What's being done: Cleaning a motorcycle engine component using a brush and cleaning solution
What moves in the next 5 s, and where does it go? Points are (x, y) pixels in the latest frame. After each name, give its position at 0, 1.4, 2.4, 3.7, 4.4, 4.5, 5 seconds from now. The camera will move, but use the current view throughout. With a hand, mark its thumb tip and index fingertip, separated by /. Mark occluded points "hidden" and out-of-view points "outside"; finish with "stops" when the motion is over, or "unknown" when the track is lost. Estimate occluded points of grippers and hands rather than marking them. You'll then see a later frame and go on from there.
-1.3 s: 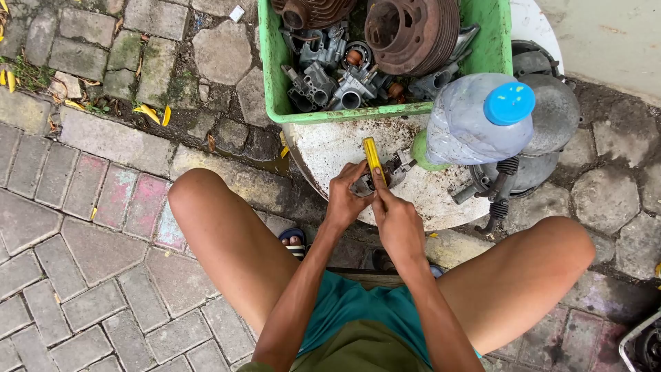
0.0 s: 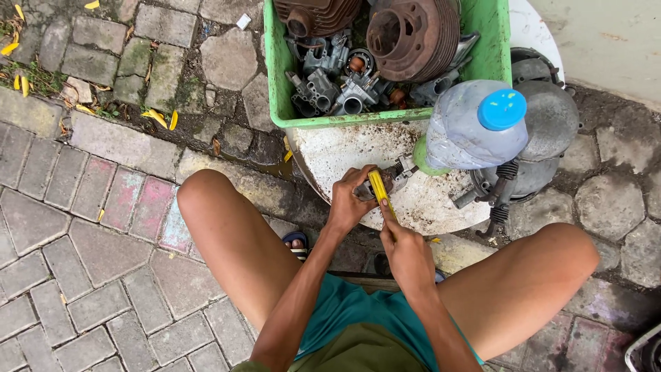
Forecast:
yellow wire brush: (384, 199) (393, 178) (385, 172) (387, 166) (381, 185) (385, 165) (382, 166)
right hand: (387, 232)/(385, 214) (394, 213)/(393, 195) (387, 204)/(385, 183) (387, 193)/(383, 180) (381, 218)/(381, 202) (382, 195)/(380, 185) (380, 198)/(379, 181)

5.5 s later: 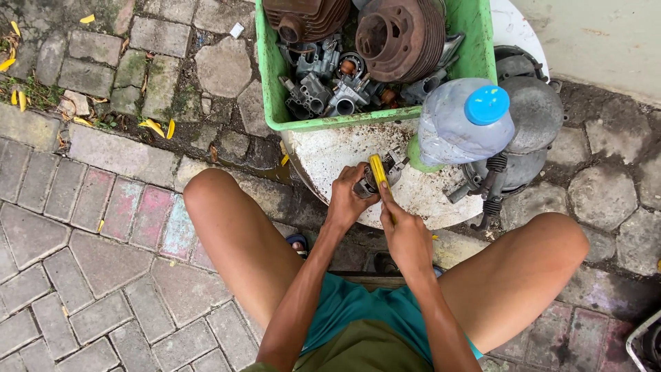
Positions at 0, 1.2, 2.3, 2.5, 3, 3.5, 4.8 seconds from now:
yellow wire brush: (382, 183) (380, 165) (381, 178) (382, 172) (391, 193) (400, 165) (401, 206)
left hand: (375, 195)/(367, 165) (378, 198)/(366, 169) (377, 197)/(366, 170) (378, 197)/(366, 169) (377, 195)/(366, 169) (385, 193)/(368, 168) (381, 183)/(378, 167)
right hand: (388, 215)/(385, 195) (384, 196)/(380, 176) (384, 209)/(382, 187) (387, 203)/(384, 183) (395, 222)/(390, 204) (397, 193)/(397, 173) (401, 235)/(400, 220)

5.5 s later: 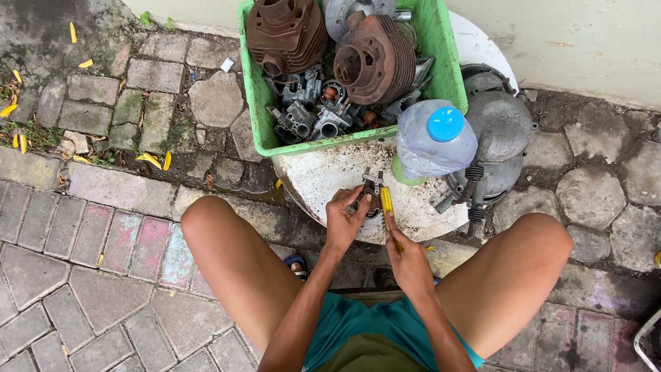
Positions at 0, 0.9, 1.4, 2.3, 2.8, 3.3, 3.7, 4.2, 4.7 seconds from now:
yellow wire brush: (389, 215) (398, 237) (386, 212) (384, 194) (389, 209) (388, 204) (387, 207) (387, 208) (386, 194)
left hand: (370, 197)/(364, 185) (354, 202)/(350, 214) (364, 205)/(363, 183) (367, 194)/(369, 183) (362, 180)/(360, 179) (363, 181)/(364, 194) (357, 182)/(362, 196) (363, 176)/(360, 203) (363, 178)/(364, 197)
right hand: (390, 242)/(388, 220) (394, 251)/(399, 228) (383, 237)/(386, 212) (383, 224)/(384, 201) (388, 240)/(385, 224) (387, 236)/(387, 209) (385, 241)/(386, 214) (382, 238)/(389, 207) (382, 222)/(387, 192)

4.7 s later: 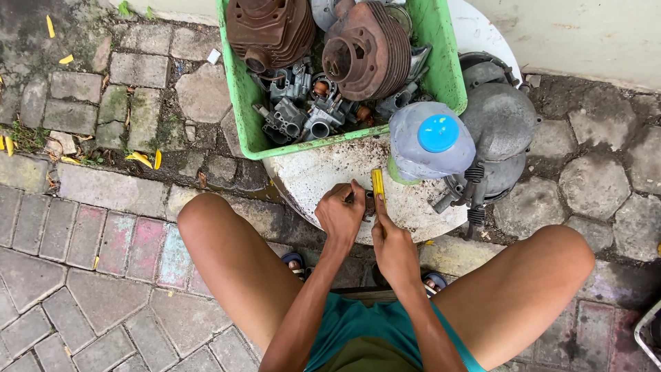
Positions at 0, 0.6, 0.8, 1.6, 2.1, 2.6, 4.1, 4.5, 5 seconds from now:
yellow wire brush: (380, 198) (382, 218) (382, 203) (381, 221) (380, 219) (386, 225) (377, 244) (376, 227) (378, 224)
small metal carburetor part: (364, 202) (364, 202) (363, 203) (358, 217) (359, 218) (362, 224) (357, 231) (357, 209) (362, 206)
left hand: (356, 182)/(358, 201) (354, 186)/(357, 206) (353, 186)/(357, 205) (352, 187)/(359, 204) (348, 189)/(359, 202) (352, 199)/(361, 211) (350, 222)/(348, 229) (348, 191)/(348, 206) (357, 187)/(354, 201)
right hand: (377, 229)/(381, 196) (378, 253)/(380, 227) (379, 231)/(378, 203) (380, 237)/(379, 218) (377, 242)/(382, 217) (381, 243)/(384, 217) (376, 264)/(378, 237) (373, 258)/(374, 236) (374, 244)/(376, 215)

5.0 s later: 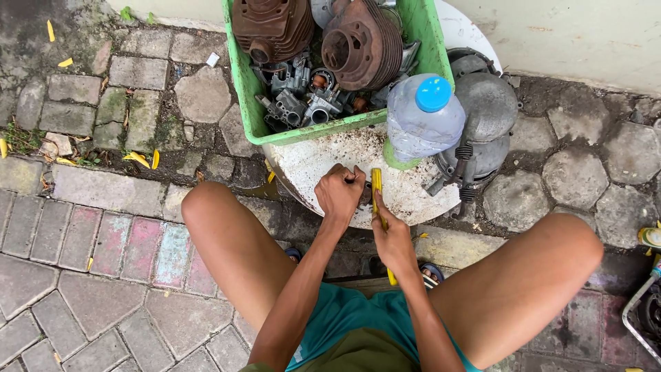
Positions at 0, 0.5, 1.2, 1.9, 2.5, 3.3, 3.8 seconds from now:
yellow wire brush: (378, 204) (380, 190) (376, 209) (374, 203) (376, 194) (381, 191) (382, 214)
left hand: (356, 173)/(353, 186) (359, 173)/(354, 187) (351, 169)/(353, 183) (347, 171)/(350, 186) (346, 176)/(352, 191) (364, 194)/(351, 183) (367, 196)/(352, 177)
right hand: (374, 222)/(375, 196) (376, 210)/(377, 184) (372, 233)/(375, 205) (369, 226)/(374, 202) (373, 214)/(377, 189) (378, 208)/(380, 183) (379, 230)/(387, 205)

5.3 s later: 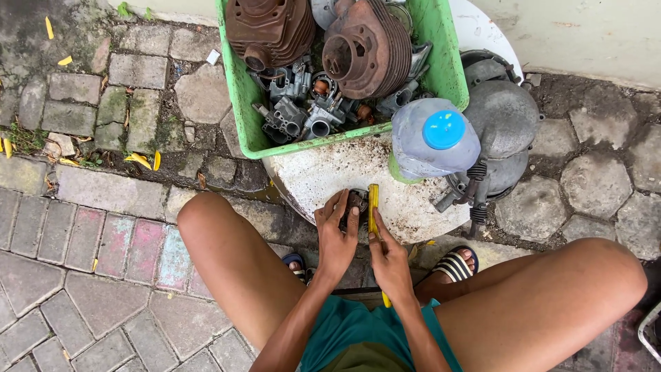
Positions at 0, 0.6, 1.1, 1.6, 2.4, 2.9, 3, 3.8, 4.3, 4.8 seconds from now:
yellow wire brush: (374, 220) (366, 216) (356, 209) (364, 189) (373, 205) (376, 202) (379, 203) (384, 216) (386, 221) (383, 213)
small metal carburetor part: (355, 207) (350, 207) (346, 206) (352, 209) (361, 215) stops
left hand: (354, 209)/(346, 189) (354, 211)/(342, 194) (345, 207)/(342, 193) (355, 210)/(353, 195) (373, 223)/(367, 212) (378, 230)/(372, 222) (379, 230)/(372, 222) (374, 229)/(366, 220) (373, 232)/(372, 226) (372, 232)/(370, 225)
right hand: (373, 239)/(377, 213) (367, 236)/(367, 211) (356, 240)/(359, 207) (366, 223)/(365, 193) (380, 237)/(372, 211) (388, 227)/(378, 201) (388, 229)/(380, 201) (386, 250)/(387, 216) (388, 255)/(388, 220) (388, 245)/(382, 212)

